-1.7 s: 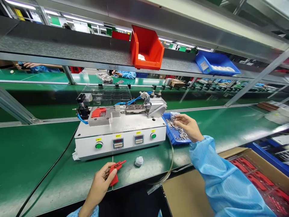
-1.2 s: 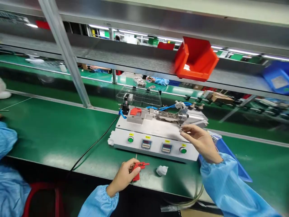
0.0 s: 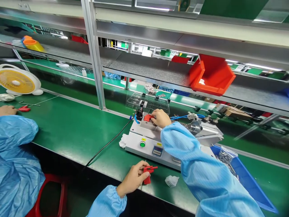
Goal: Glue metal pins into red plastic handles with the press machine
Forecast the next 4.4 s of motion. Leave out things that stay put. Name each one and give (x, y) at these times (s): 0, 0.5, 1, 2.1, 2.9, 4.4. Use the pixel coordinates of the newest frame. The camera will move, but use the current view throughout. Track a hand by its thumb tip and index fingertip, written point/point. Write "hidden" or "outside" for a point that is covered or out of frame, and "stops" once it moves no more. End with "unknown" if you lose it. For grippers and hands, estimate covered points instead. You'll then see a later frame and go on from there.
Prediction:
red plastic handle: (148, 118) (164, 131) (170, 141) (167, 140) (80, 126) (80, 126)
red plastic handle: (148, 172) (147, 175) (148, 119) (149, 117) (145, 117) (145, 117)
left hand: (150, 171)/(149, 169) (150, 171)/(149, 169) (149, 118)/(151, 116) (149, 119)/(146, 122) (140, 144)/(140, 145) (102, 136)/(103, 137)
right hand: (150, 117)/(149, 117) (168, 129)/(166, 129) (173, 141)/(172, 135) (175, 143)/(174, 140) (193, 165)/(191, 168) (184, 166)/(184, 169)

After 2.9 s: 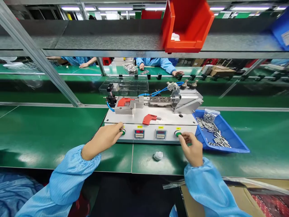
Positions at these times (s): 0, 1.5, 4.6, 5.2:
left hand: (120, 130)/(120, 131) (80, 134)/(82, 134) (144, 177)/(148, 174) (125, 165)/(127, 166)
right hand: (177, 134)/(177, 137) (170, 137)/(171, 140) unknown

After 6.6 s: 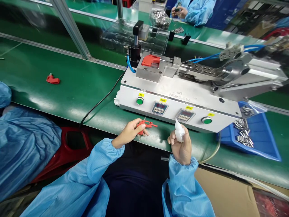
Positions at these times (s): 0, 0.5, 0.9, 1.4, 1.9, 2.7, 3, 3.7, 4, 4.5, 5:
right hand: (185, 130)/(176, 125) (182, 129)/(179, 126) (181, 130)/(173, 129) (175, 129)/(170, 128) (172, 129)/(169, 128) stops

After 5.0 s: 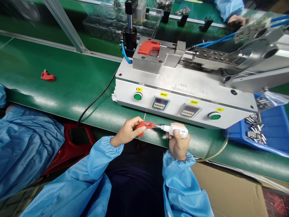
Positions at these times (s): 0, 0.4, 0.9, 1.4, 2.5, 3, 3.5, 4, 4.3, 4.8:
red plastic handle: (143, 127) (143, 127) (142, 127) (142, 127) (142, 127) (143, 126) (143, 128) (141, 133) (143, 132) (144, 132)
left hand: (147, 126)/(143, 128) (147, 127)/(143, 128) (148, 126)/(143, 128) (148, 125)/(143, 128) (147, 126)/(143, 128) (147, 126)/(143, 127) (147, 127)/(144, 128) (146, 132)/(142, 131) (148, 131)/(144, 131) (148, 131)/(144, 132)
right hand: (174, 128)/(171, 125) (176, 127)/(172, 125) (174, 128)/(171, 124) (175, 128)/(172, 125) (173, 128)/(171, 125) (179, 129)/(175, 125) (167, 129)/(172, 125) (178, 133)/(184, 129) (272, 131)/(265, 127) unknown

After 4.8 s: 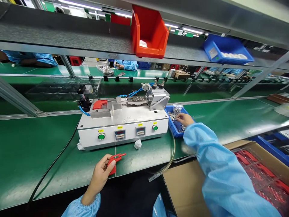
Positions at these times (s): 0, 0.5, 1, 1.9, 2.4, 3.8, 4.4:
red plastic handle: (100, 104) (100, 104) (100, 104) (99, 99) (96, 96) (123, 114) (123, 114)
red plastic handle: (113, 162) (116, 158) (114, 157) (114, 157) (112, 156) (110, 158) (98, 111)
small metal pin: hidden (159, 118) (109, 96) hidden hidden hidden hidden
left hand: (115, 158)/(115, 162) (117, 156)/(117, 160) (116, 153)/(115, 158) (116, 153)/(115, 157) (114, 153)/(114, 156) (106, 147)/(110, 149) (99, 113)/(101, 104)

